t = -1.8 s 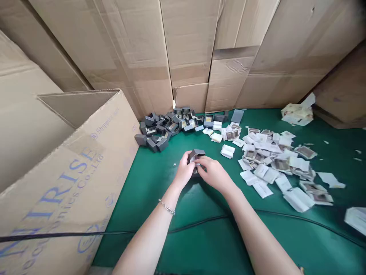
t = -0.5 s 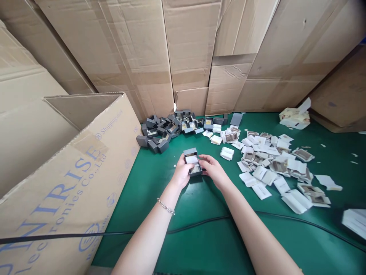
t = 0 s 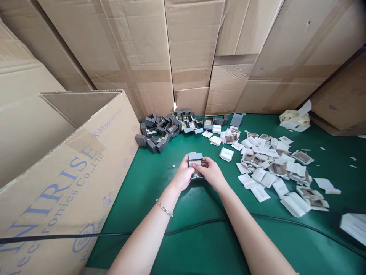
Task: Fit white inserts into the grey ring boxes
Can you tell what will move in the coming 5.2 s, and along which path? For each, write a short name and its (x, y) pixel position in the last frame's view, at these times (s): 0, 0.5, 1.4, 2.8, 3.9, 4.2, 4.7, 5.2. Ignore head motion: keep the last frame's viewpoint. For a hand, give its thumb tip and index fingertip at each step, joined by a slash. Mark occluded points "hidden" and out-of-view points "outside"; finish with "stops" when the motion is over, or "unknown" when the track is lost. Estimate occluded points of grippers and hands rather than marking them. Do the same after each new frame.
grey ring box: (196, 165) (201, 168) (192, 165) (183, 158) (180, 156) (189, 158) (185, 153) (210, 180)
flat white insert: (260, 193) (260, 193) (260, 193) (260, 193) (273, 174) (224, 154) (200, 158) (211, 164)
left hand: (197, 170)/(196, 155) (201, 175)/(202, 158) (197, 162)/(195, 157) (181, 162)/(180, 150) (182, 156)/(179, 150) (191, 158)/(194, 155) (191, 158)/(188, 152) (195, 157)/(205, 165)
right hand: (194, 165)/(196, 162) (199, 164)/(198, 166) (196, 164)/(193, 157) (260, 191)/(260, 187) (271, 176)/(275, 183) (225, 157)/(228, 161) (203, 158)/(199, 160) (213, 161)/(207, 162)

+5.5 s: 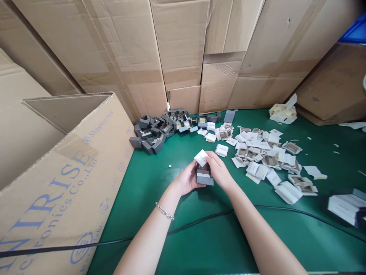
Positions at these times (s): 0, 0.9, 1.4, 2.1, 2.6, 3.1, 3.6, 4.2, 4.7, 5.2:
grey ring box: (204, 174) (199, 173) (199, 173) (201, 172) (195, 167) (185, 163) (184, 159) (181, 152) stops
flat white insert: (201, 158) (197, 171) (197, 172) (199, 172) (193, 166) (186, 163) (183, 156) hidden hidden hidden
folded white insert: (222, 150) (222, 150) (222, 150) (222, 150) (222, 150) (220, 149) (222, 149) (203, 154) (191, 162) (188, 164)
left hand: (198, 159)/(208, 165) (191, 156)/(202, 160) (189, 154)/(205, 160) (193, 155)/(203, 158) (194, 160)/(192, 155) (184, 157)/(184, 154) (182, 157)/(178, 148) (175, 151)/(179, 151) (182, 153)/(197, 162) (184, 152)/(191, 159)
right hand: (207, 156)/(200, 157) (203, 165)/(203, 169) (200, 163)/(201, 150) (196, 161)/(195, 157) (198, 162)/(196, 152) (220, 150)/(219, 142) (222, 153)/(220, 142) (203, 160)/(204, 149) (195, 167)/(194, 162) (190, 169)/(188, 160)

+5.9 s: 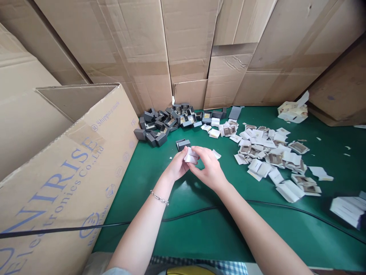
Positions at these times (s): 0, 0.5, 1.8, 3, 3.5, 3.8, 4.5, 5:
grey ring box: (183, 144) (183, 144) (183, 146) (198, 149) stops
folded white insert: (191, 156) (194, 157) (208, 146) (200, 149) (201, 152) (199, 154) (199, 153) (197, 151)
left hand: (187, 146)/(195, 153) (190, 148)/(196, 156) (178, 148)/(189, 142) (191, 149)/(202, 151) (193, 150)/(204, 154) stops
right hand: (191, 163)/(190, 149) (194, 162)/(191, 151) (204, 150)/(209, 142) (198, 154)/(200, 146) (201, 158)/(200, 147) (200, 154)/(197, 154) (201, 156)/(199, 152) (200, 152)/(198, 152)

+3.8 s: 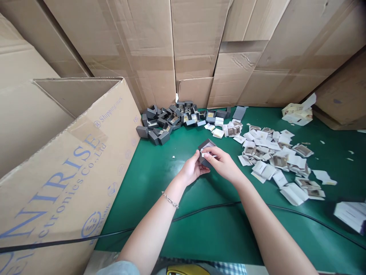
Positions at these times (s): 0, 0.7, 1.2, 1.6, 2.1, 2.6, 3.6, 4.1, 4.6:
grey ring box: (206, 152) (205, 150) (206, 150) (205, 151) (201, 148) (199, 147) (285, 155) hidden hidden
left hand: (198, 150)/(209, 156) (198, 149)/(208, 152) (200, 150)/(208, 153) (201, 151)/(207, 152) (196, 148)/(203, 150) (195, 148)/(203, 147) (208, 163)/(209, 159) (208, 163)/(209, 160) (201, 153)/(200, 164)
right hand: (205, 155)/(201, 154) (206, 157)/(204, 153) (206, 152)/(203, 152) (204, 153)/(203, 153) (203, 161)/(196, 147) (203, 161)/(195, 150) (266, 159)/(266, 160) unknown

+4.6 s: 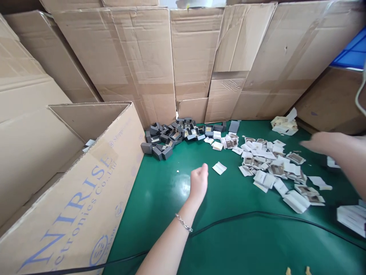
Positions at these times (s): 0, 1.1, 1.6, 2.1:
left hand: (205, 165)/(205, 177) (192, 163)/(198, 162) (196, 166)/(192, 157) (200, 164)/(188, 155)

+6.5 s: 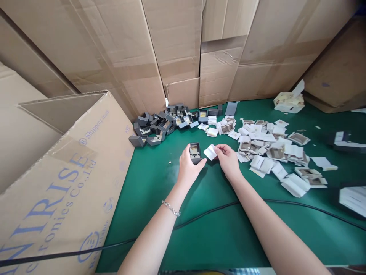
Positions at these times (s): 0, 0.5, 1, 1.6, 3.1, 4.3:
flat white insert: (210, 152) (204, 153) (205, 156) (206, 157) (203, 158) (197, 154)
grey ring box: (195, 153) (199, 151) (208, 154) (210, 157) (202, 155) (196, 153)
left hand: (204, 160)/(189, 145) (202, 163)/(191, 146) (206, 167)/(200, 144) (213, 172)/(210, 166) (208, 171)/(209, 165) (206, 170)/(204, 158)
right hand: (214, 148)/(214, 149) (210, 152)/(209, 151) (211, 154)/(207, 152) (210, 155)/(206, 155) (208, 156)/(202, 154) (206, 159)/(199, 150)

